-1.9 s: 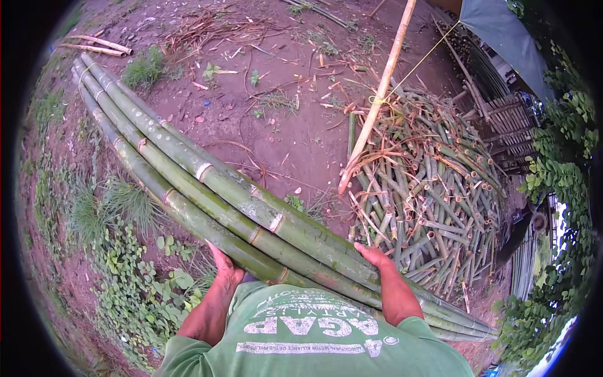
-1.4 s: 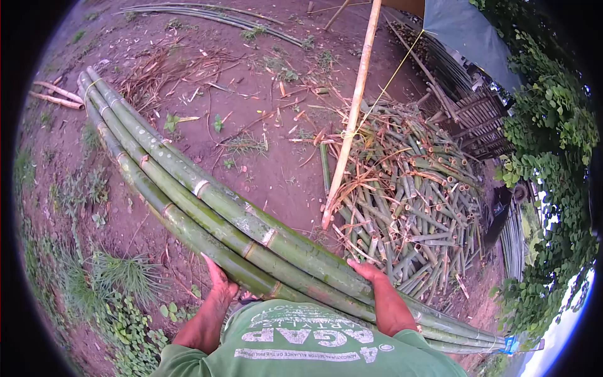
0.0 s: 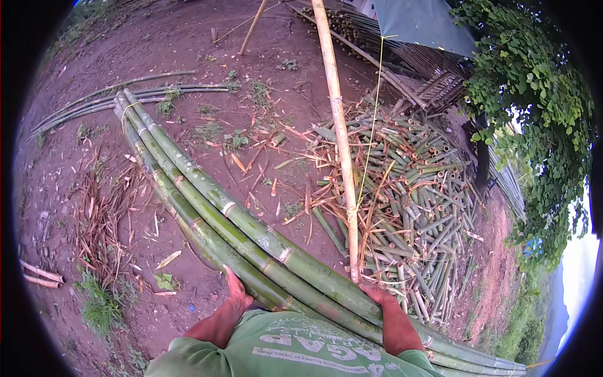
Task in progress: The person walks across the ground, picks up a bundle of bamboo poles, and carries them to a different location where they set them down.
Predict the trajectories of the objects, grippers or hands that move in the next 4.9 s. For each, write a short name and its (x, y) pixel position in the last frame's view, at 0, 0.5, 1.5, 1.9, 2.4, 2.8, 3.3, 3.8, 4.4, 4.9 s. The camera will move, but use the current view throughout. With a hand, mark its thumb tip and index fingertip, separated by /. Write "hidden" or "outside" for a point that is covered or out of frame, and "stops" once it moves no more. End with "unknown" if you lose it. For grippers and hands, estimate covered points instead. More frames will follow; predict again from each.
tied bundle of green bamboo poles: (280, 272) (284, 234) (288, 195) (279, 191) (275, 178) (283, 150) (275, 138) (280, 134) (277, 105) (260, 124)
left hand: (224, 264)/(252, 261) (246, 213)/(268, 221) (260, 156)/(277, 174) (258, 149)/(269, 169) (261, 133)/(268, 154) (277, 100)/(282, 121) (279, 94)/(280, 115) (291, 86)/(291, 106) (294, 72)/(288, 90) (278, 88)/(273, 103)
right hand: (361, 286)/(368, 288) (356, 273)/(358, 280) (336, 259)/(334, 269) (314, 264)/(309, 276) (292, 256)/(284, 267) (285, 234)/(280, 244) (259, 209)/(252, 221) (250, 202)/(241, 214) (239, 146)/(226, 157) (224, 168)/(226, 180)

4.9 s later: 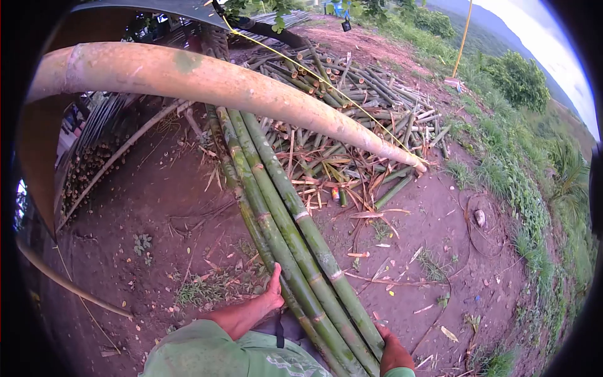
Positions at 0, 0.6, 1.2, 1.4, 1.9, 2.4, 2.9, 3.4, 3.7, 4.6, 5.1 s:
tied bundle of green bamboo poles: (318, 286) (320, 268) (377, 296) stops
left hand: (277, 265)/(298, 271) (252, 289)/(256, 294) (226, 280)/(228, 279) (188, 269)/(185, 271) (204, 297)/(201, 297) outside/(259, 374) outside/(305, 376) outside unknown
right hand: (373, 322)/(377, 316) (389, 359)/(389, 363) (316, 324)/(323, 328) (265, 289)/(273, 290) (272, 367)/(283, 366) outside outside outside outside unknown

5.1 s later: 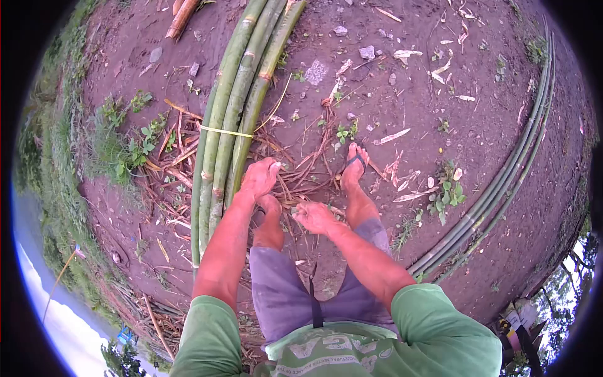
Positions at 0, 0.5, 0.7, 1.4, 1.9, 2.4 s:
left hand: (276, 163)/(274, 165) (280, 120)/(273, 117) (277, 128)/(272, 134) (273, 137)/(271, 140) (230, 235)/(196, 228) (222, 228)/(194, 227)
right hand: (297, 217)/(300, 207) (307, 182)/(306, 174) (308, 178)/(306, 169) (316, 176)/(315, 169) (299, 163)/(296, 176) (248, 149)/(240, 155)

